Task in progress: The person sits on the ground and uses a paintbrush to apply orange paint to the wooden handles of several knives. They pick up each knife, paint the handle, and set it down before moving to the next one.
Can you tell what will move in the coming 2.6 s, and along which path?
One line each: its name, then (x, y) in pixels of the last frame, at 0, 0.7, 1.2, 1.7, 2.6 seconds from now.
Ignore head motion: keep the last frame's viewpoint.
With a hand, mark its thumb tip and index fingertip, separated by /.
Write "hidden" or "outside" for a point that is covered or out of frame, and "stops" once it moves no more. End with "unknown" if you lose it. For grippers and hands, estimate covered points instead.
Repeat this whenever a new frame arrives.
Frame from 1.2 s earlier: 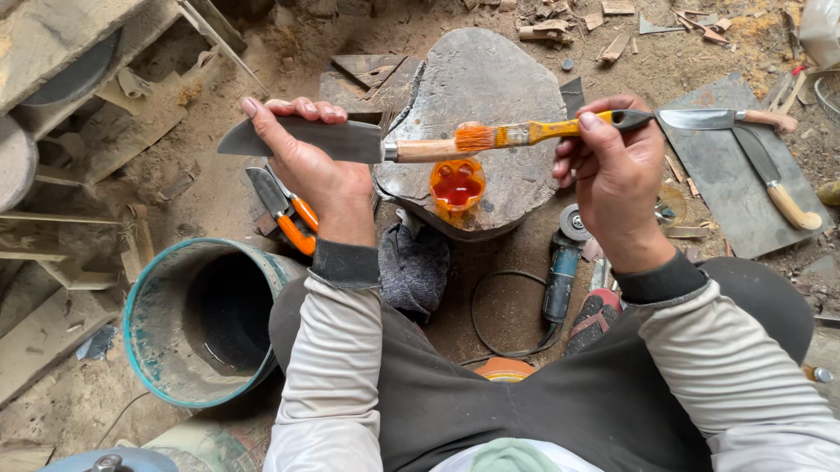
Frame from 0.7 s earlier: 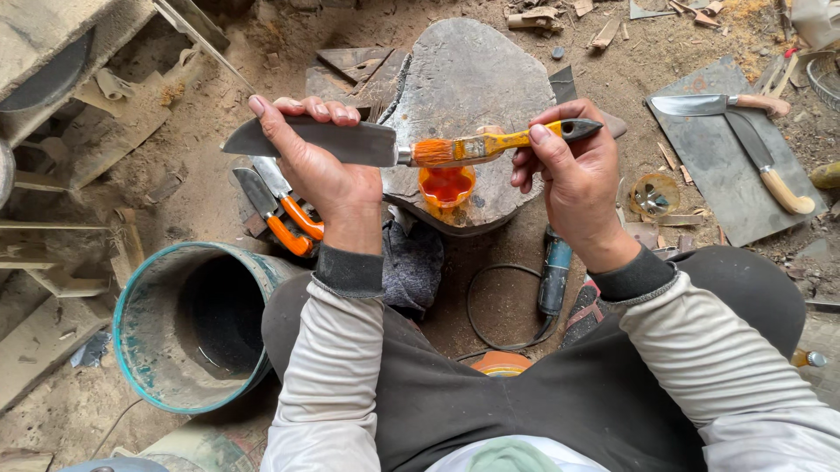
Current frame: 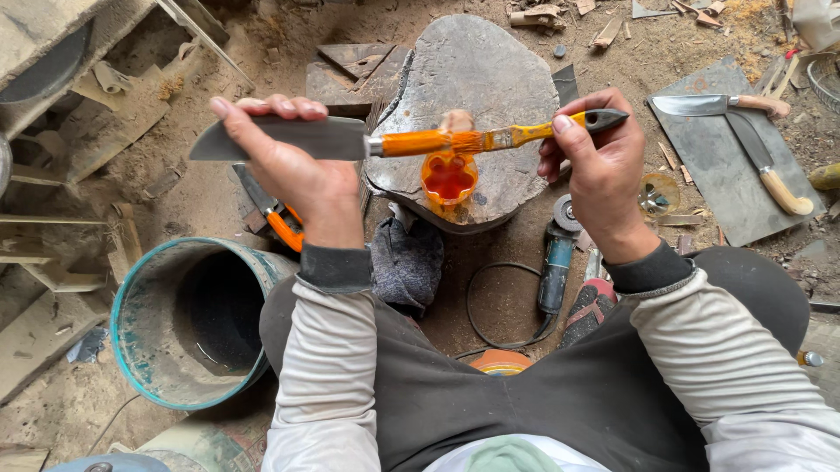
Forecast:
broad-bladed knife with wooden handle: (333, 140) (299, 145) (353, 142) (360, 143) (329, 151)
yellow paintbrush with black tip: (533, 132) (487, 154) (509, 128) (524, 132) (546, 135)
left hand: (214, 109)/(260, 116) (165, 111)/(223, 123) (242, 102)/(285, 112) (247, 100)/(291, 110) (199, 99)/(253, 117)
right hand: (561, 122)/(566, 118) (505, 137)/(510, 134) (549, 112)/(547, 111) (559, 117)/(557, 113) (579, 127)/(580, 124)

